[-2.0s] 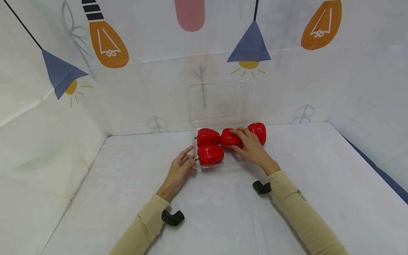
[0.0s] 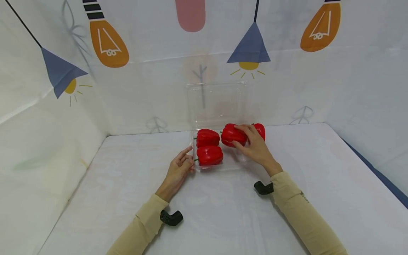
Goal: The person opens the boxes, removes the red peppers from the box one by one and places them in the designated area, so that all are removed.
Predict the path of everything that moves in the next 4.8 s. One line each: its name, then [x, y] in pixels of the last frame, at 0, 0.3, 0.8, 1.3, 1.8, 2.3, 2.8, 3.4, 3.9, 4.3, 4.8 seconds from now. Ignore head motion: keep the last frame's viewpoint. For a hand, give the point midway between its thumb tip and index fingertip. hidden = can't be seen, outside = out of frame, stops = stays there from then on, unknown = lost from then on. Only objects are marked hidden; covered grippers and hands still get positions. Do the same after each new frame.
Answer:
red bell pepper: [234, 135] [235, 135] [236, 134] [239, 131] [243, 129] [246, 126] [252, 124] [258, 123] [262, 122] [264, 122] [268, 122]
right hand: [236, 136] [237, 135] [239, 134] [244, 131] [249, 128] [254, 125] [262, 122] [269, 120] [272, 120] [275, 120] [280, 120]

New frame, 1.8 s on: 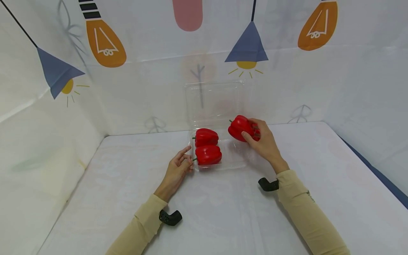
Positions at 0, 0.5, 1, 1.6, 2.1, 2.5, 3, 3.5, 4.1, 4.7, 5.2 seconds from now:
red bell pepper: [241, 128] [244, 126] [250, 123] [256, 122] [260, 121] [262, 121] [266, 121] [269, 121] [274, 123] [274, 126] [274, 129]
right hand: [247, 127] [252, 124] [260, 121] [267, 119] [270, 119] [273, 119] [278, 119] [281, 119] [286, 121] [287, 124] [287, 126]

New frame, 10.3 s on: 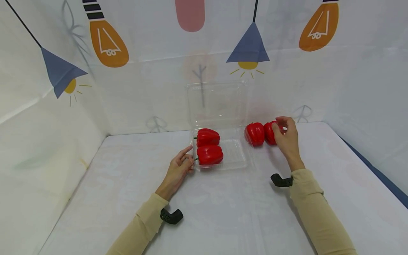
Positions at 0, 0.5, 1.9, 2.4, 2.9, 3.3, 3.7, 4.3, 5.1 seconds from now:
left hand: [193, 154] [192, 154] [192, 162] stops
right hand: [279, 120] [265, 124] [225, 149] [220, 155] [218, 158] [217, 158] [217, 158] [217, 157] [218, 153]

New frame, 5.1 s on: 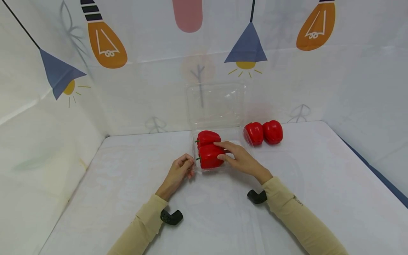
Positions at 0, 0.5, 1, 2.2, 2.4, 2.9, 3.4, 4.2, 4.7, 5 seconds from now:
red bell pepper: [212, 157] [211, 156] [212, 156] [214, 151] [215, 152] [222, 153] [229, 152] [236, 151] [240, 150] [249, 145]
right hand: [217, 153] [215, 156] [216, 156] [220, 148] [221, 149] [225, 147] [231, 147] [238, 145] [246, 144] [254, 140]

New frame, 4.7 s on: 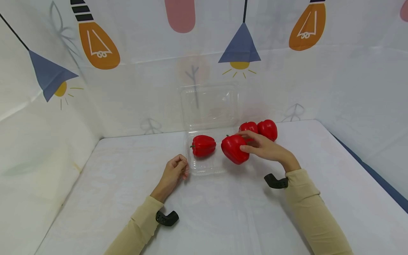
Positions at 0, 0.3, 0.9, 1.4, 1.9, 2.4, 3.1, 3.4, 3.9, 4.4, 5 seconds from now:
red bell pepper: [235, 149] [244, 144] [250, 143] [256, 143] [259, 145] [259, 148] [259, 151] stops
right hand: [240, 144] [249, 140] [257, 138] [262, 138] [266, 141] [266, 144] [266, 147] stops

